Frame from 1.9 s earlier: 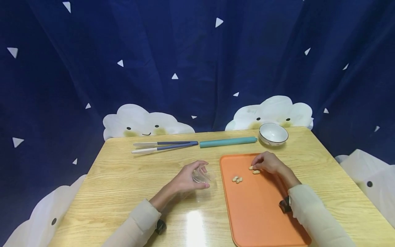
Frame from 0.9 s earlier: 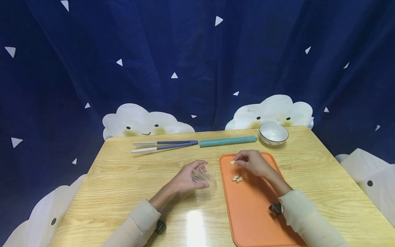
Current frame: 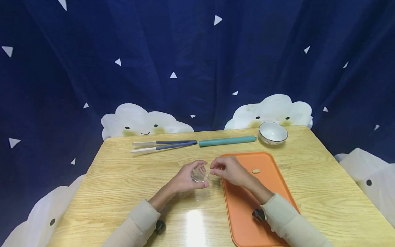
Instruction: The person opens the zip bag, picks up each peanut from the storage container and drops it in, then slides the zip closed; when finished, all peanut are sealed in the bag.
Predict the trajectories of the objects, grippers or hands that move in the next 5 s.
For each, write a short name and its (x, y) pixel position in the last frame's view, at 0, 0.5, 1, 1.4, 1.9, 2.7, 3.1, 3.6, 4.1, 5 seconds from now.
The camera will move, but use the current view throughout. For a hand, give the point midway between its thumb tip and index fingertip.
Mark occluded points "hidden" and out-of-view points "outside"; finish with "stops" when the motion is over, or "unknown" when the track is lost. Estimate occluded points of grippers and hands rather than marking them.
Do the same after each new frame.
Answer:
peanut in shell: (256, 171) (256, 171) (256, 171) (255, 171) (252, 168) (226, 164) (212, 167) hidden hidden hidden
right hand: (212, 171) (230, 165) (251, 163) (257, 170) (255, 168) (229, 165) (215, 168) (212, 170) (229, 171) (242, 179)

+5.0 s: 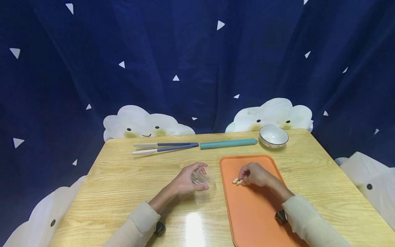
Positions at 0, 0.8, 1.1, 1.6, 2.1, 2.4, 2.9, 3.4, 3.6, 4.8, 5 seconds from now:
peanut in shell: (239, 183) (232, 177) (224, 172) (209, 171) hidden hidden hidden hidden hidden hidden hidden
peanut in shell: (235, 180) (235, 180) (235, 180) (235, 180) (235, 180) (235, 180) (235, 181) (235, 180) (233, 177) (206, 171) hidden
right hand: (243, 182) (236, 177) (227, 174) (213, 173) (222, 172) (231, 172) (238, 179) (239, 178) (237, 176) (208, 172) (209, 175)

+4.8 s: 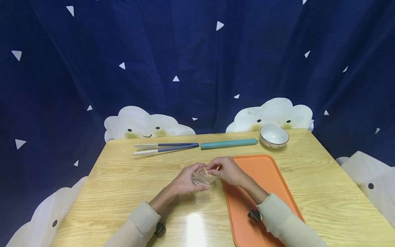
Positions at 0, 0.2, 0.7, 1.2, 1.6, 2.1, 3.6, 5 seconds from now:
left hand: (210, 176) (209, 174) (208, 172) (199, 167) (196, 170) (197, 171) (204, 173) (196, 175)
right hand: (209, 172) (210, 175) (210, 181) (216, 171) (214, 169) (214, 168) (207, 172) (216, 172)

